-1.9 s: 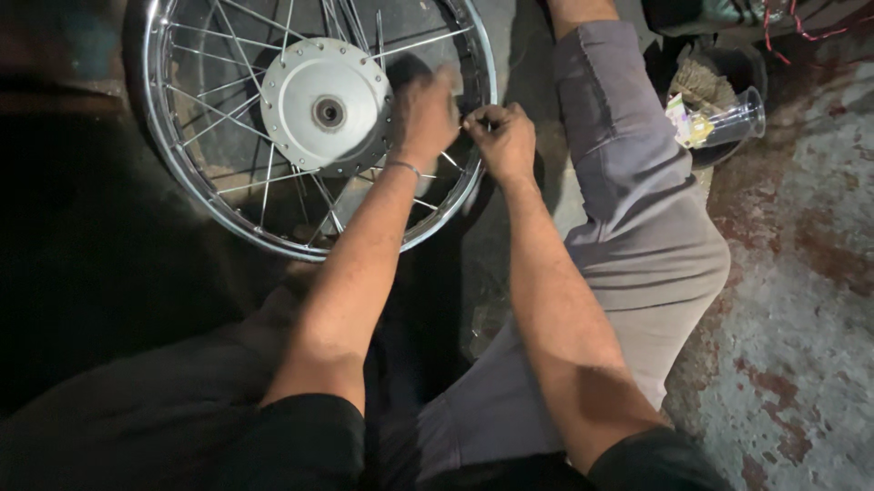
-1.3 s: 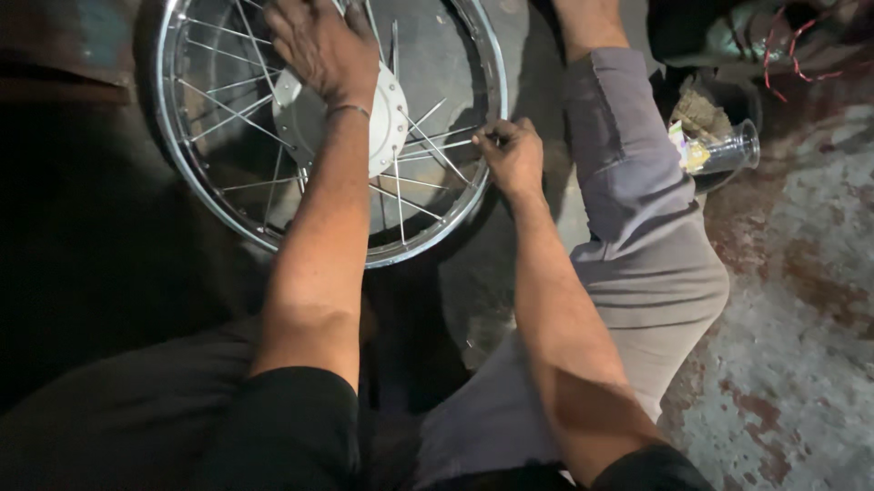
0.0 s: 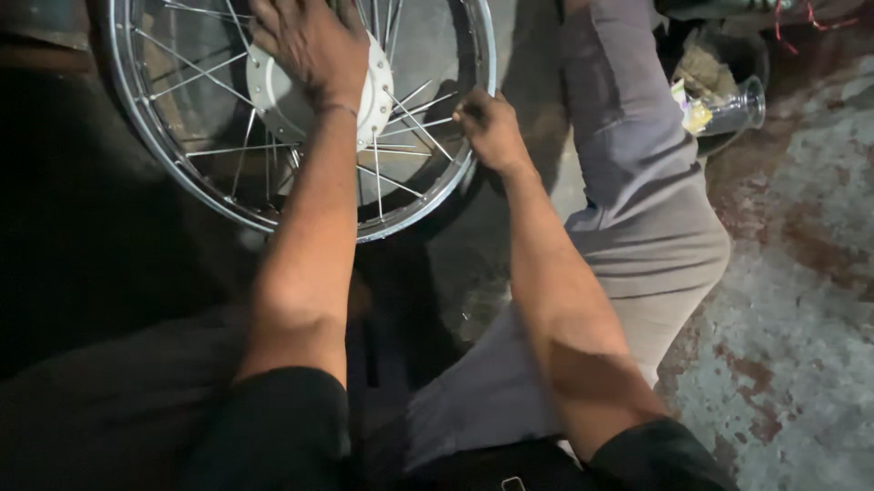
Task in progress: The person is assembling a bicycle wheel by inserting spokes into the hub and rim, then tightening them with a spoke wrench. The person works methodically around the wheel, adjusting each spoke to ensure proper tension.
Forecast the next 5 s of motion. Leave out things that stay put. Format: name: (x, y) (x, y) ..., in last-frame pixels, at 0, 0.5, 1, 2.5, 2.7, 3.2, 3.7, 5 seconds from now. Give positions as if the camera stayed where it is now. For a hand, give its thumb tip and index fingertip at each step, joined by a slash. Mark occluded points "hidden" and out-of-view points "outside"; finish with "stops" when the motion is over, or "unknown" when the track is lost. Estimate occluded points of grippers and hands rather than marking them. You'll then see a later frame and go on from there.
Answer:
spoked wheel with chrome rim and silver hub: (306, 79) (315, 82) (318, 83) (331, 87) stops
right hand: (457, 114)/(463, 107) (458, 105)/(463, 96) (504, 93)/(497, 83) (516, 95)/(503, 89) (517, 87)/(520, 90) (467, 149)/(479, 162) (466, 152)/(470, 152) (502, 107)/(492, 93)

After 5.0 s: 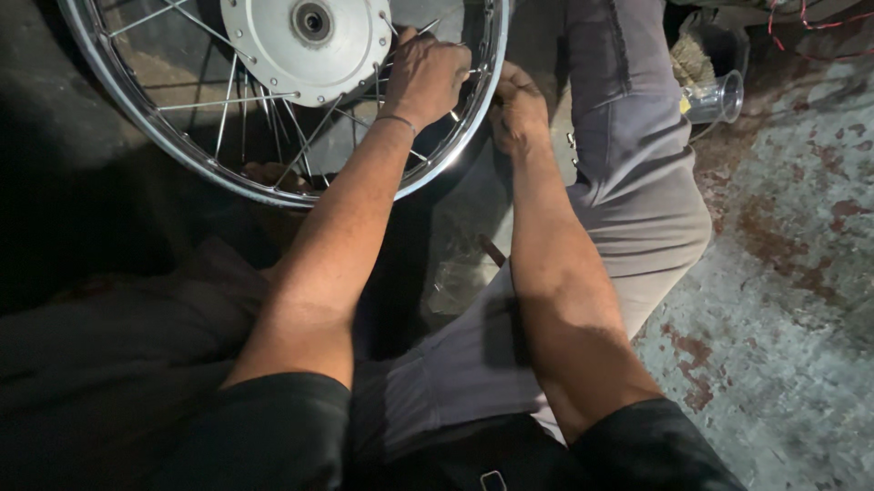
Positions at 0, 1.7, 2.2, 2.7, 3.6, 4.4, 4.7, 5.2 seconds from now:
spoked wheel with chrome rim and silver hub: (306, 23) (312, 19) (304, 15) (306, 11) (308, 28) (309, 51) stops
left hand: (461, 71)/(463, 74) (450, 18)/(447, 8) outside (115, 38)/(109, 22) (134, 47)/(118, 69) (187, 116)/(183, 135) (188, 110)/(160, 100) (174, 102)/(153, 105)
right hand: (492, 71)/(483, 55) (474, 57)/(482, 65) (466, 52)/(475, 60) (464, 51)/(472, 59) (464, 46)/(475, 55) (461, 40)/(470, 50) stops

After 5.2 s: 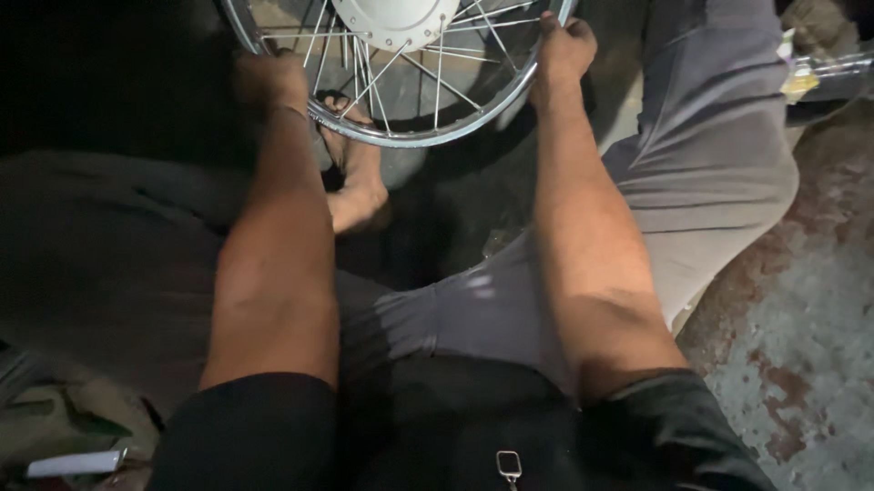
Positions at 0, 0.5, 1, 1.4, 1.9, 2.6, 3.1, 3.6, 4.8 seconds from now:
spoked wheel with chrome rim and silver hub: (397, 14) outside outside (393, 22) (400, 30) outside stops
left hand: (285, 53)/(270, 56) outside (317, 56)/(330, 69) (332, 91)/(345, 106) (335, 91)/(337, 105) (514, 43)/(528, 6) (510, 51)/(515, 28) (510, 51)/(515, 28) (522, 47)/(521, 37)
right hand: (546, 2)/(549, 14) outside (551, 42)/(569, 81) (583, 2)/(586, 38) (593, 17)/(586, 30) outside/(641, 26) outside/(646, 30) (641, 4)/(621, 30) (437, 187)/(447, 174)

